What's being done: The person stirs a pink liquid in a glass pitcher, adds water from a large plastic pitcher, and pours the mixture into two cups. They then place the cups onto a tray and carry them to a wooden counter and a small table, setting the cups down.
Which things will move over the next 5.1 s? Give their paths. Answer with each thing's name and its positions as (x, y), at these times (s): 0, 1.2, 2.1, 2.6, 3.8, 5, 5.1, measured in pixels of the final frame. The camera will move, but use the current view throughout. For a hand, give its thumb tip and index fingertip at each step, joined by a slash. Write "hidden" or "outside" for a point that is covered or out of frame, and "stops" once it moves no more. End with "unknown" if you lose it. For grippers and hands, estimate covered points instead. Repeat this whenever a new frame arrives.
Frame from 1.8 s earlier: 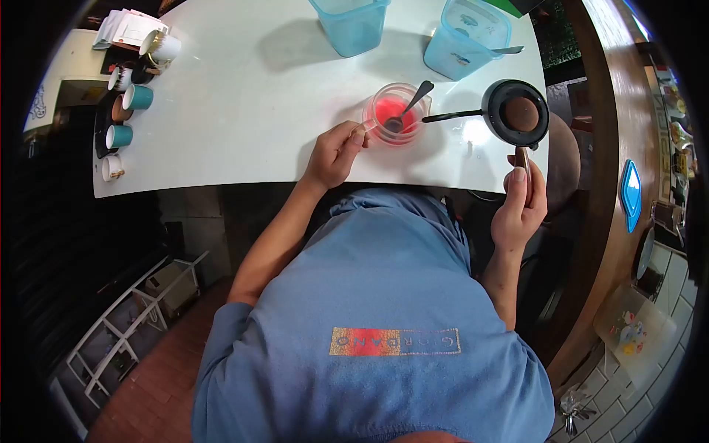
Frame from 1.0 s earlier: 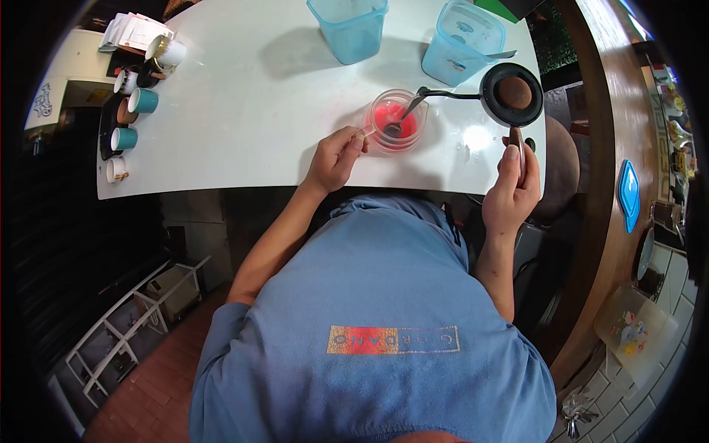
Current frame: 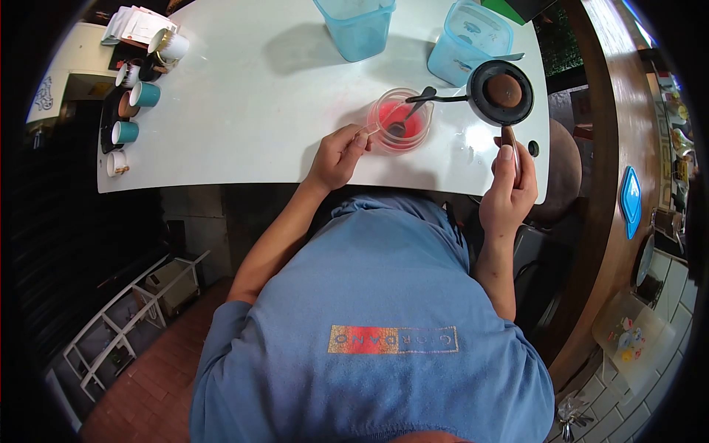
small glass pitcher: (399, 120) (399, 120) (397, 121) (396, 122) (338, 131) (294, 111) (297, 114)
black gooseneck kettle: (500, 94) (494, 94) (497, 125) (500, 122) (484, 115) stops
metal spoon: (411, 113) (411, 113) (411, 113) (411, 113) (373, 127) (307, 112) (323, 99)
left hand: (364, 133)/(367, 139) (363, 133)/(366, 140) (361, 132)/(371, 138) (362, 128)/(369, 138) (307, 157)/(312, 166) (259, 130)/(270, 155) (263, 133)/(272, 159)
right hand: (502, 146)/(502, 133) (500, 145)/(498, 132) (520, 163)/(499, 155) (515, 151)/(496, 147) (366, 107)/(362, 97) (294, 101)/(288, 92) (298, 94)/(292, 83)

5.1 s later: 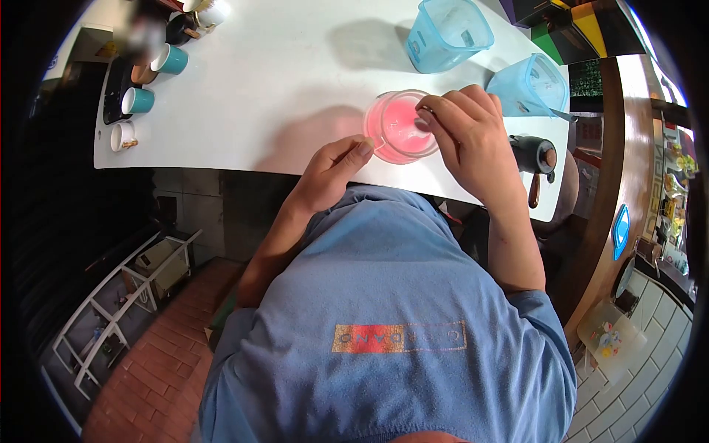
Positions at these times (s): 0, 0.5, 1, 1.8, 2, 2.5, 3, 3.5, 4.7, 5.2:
small glass pitcher: (401, 126) (401, 122) (395, 113) (397, 117) (397, 120) (380, 111) (383, 112) (382, 102) (382, 108) (384, 108)
metal spoon: (422, 116) (422, 110) (404, 117) (418, 103) (413, 125) (408, 118) (401, 102) (404, 119) (398, 102) (408, 123)
left hand: (364, 138)/(362, 163) (361, 134)/(356, 161) (357, 128)/(353, 153) (360, 133)/(357, 159) (363, 135)/(361, 159) (374, 143)/(351, 159) (374, 139)/(355, 155) (374, 129)/(358, 146) (375, 134)/(360, 151) (372, 132)/(361, 145)

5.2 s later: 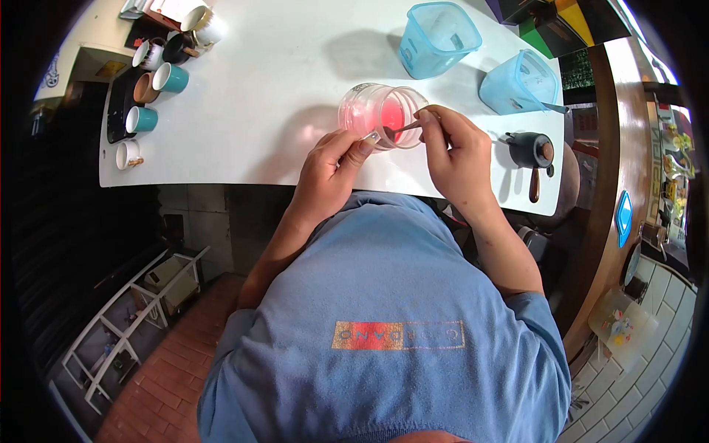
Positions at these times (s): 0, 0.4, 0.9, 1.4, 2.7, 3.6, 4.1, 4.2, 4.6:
small glass pitcher: (381, 115) (387, 114) (404, 131) (462, 137) (501, 160) (480, 141) (477, 138) (487, 154) (519, 220)
metal spoon: (405, 128) (401, 109) (418, 142) (529, 229) (558, 198) (539, 180) stops
left hand: (372, 139)/(362, 152) (369, 135)/(363, 145) (384, 142)/(373, 152) (433, 138)/(435, 148) (478, 156)/(463, 175) (452, 137)/(438, 157) (445, 132)/(428, 152) (456, 148)/(438, 165) (501, 212)/(479, 224)
right hand: (426, 117)/(422, 111) (413, 137)/(409, 120) (438, 145)/(439, 135) (524, 219)/(538, 212) (564, 224)/(563, 215) (533, 198)/(537, 198) (546, 224)/(551, 224) (568, 265)/(572, 266) (616, 363)/(606, 371)

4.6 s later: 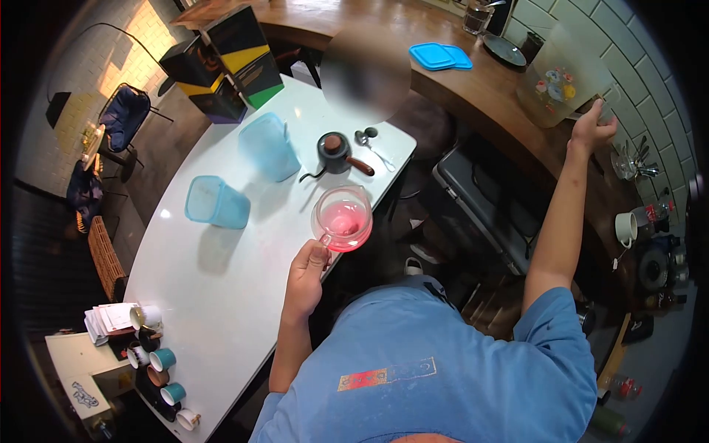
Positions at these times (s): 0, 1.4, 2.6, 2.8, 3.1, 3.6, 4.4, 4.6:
small glass pitcher: (342, 219) (550, 116) (544, 110) (544, 114) (545, 113) (534, 100) (537, 108) (536, 107)
large plastic pitcher with flower print: (563, 80) (630, 171) (609, 149) (607, 146) (603, 139) (597, 131) stops
left hand: (317, 240)/(329, 258) (535, 92)/(526, 106) (533, 99)/(524, 110) (533, 105)/(521, 112) (535, 105)/(523, 110) (530, 101)/(517, 107) stops
right hand: (597, 97)/(606, 114) (687, 182)/(668, 180) (662, 130)/(649, 145) (657, 123)/(647, 142) (646, 106)/(640, 128) (633, 90)/(634, 121) stops

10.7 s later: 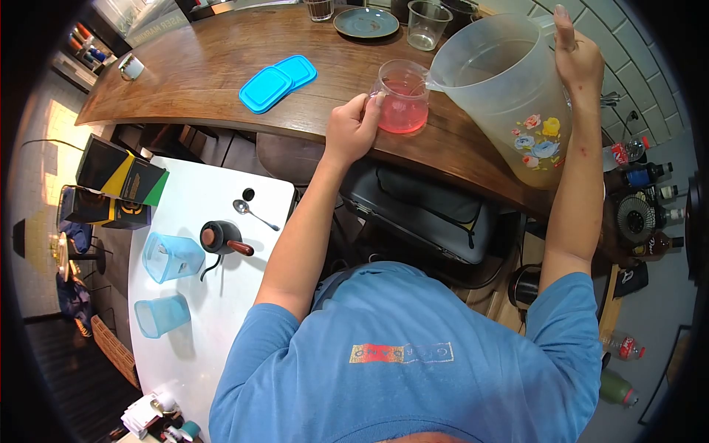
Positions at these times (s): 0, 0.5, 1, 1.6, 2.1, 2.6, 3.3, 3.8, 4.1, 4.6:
small glass pitcher: (402, 99) (405, 97) (379, 108) (281, 165) (289, 185) (251, 266) (216, 373) (209, 375) (202, 372) (201, 370)
large plastic pitcher with flower print: (510, 95) (522, 100) (518, 72) (460, 41) (458, 50) stops
left hand: (379, 94)/(369, 114) (377, 90)/(379, 107) (342, 100)/(351, 124) (237, 183)/(263, 200) (255, 215)/(276, 231) (236, 311)/(257, 311) (218, 392)/(232, 392) (214, 391)/(226, 392) (209, 387)/(221, 386) (208, 384)/(223, 378)
right hand: (560, 12)/(569, 52) (577, 19)/(578, 57) (606, 47)/(579, 63) (565, 31)/(535, 44) (563, 39)/(538, 41) (314, 202)/(304, 180) (235, 378)/(205, 352) (226, 376)/(197, 357) (218, 372)/(188, 355) (215, 364)/(186, 354)

